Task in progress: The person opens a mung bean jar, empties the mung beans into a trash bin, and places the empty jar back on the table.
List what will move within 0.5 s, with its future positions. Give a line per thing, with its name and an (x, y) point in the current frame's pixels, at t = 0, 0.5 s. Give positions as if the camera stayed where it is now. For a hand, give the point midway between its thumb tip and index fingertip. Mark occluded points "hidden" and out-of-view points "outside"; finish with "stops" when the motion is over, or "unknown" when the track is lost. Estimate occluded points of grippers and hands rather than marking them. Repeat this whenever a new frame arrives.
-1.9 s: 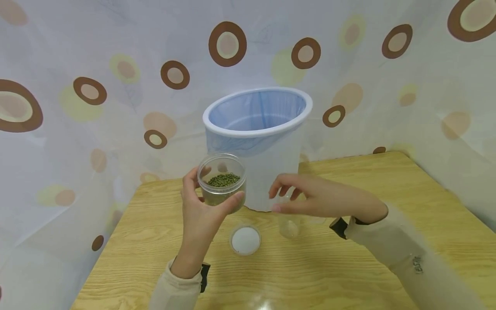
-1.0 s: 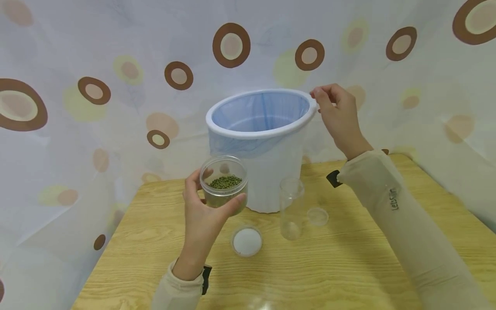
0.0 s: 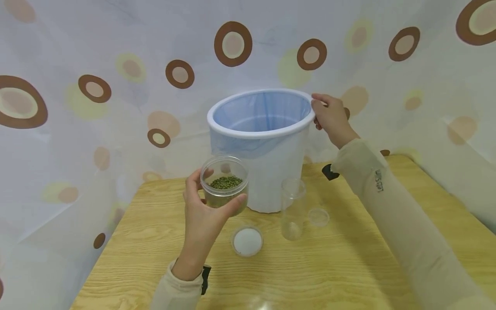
short clear plastic jar: (225, 184) (218, 176)
green mung beans: (226, 188) (218, 180)

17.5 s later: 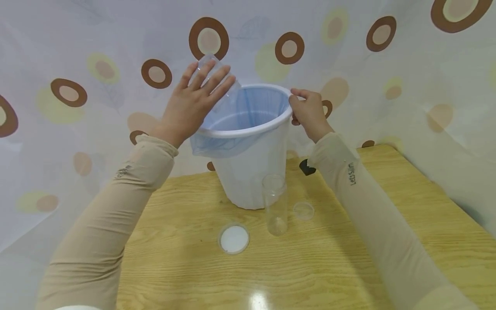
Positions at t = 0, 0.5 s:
short clear plastic jar: (217, 81) (205, 86)

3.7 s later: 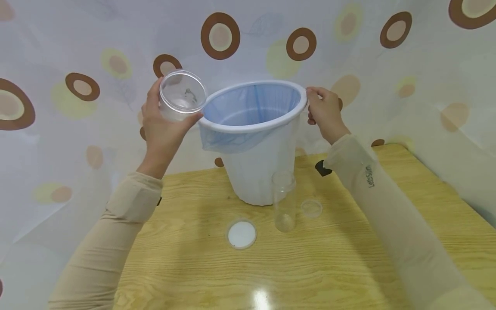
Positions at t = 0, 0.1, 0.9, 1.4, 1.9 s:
short clear plastic jar: (182, 96) (180, 97) (170, 128) (190, 169) (199, 197)
left hand: (192, 99) (191, 99) (182, 130) (199, 168) (206, 195)
right hand: (310, 92) (313, 93) (320, 111) (327, 123) (326, 136)

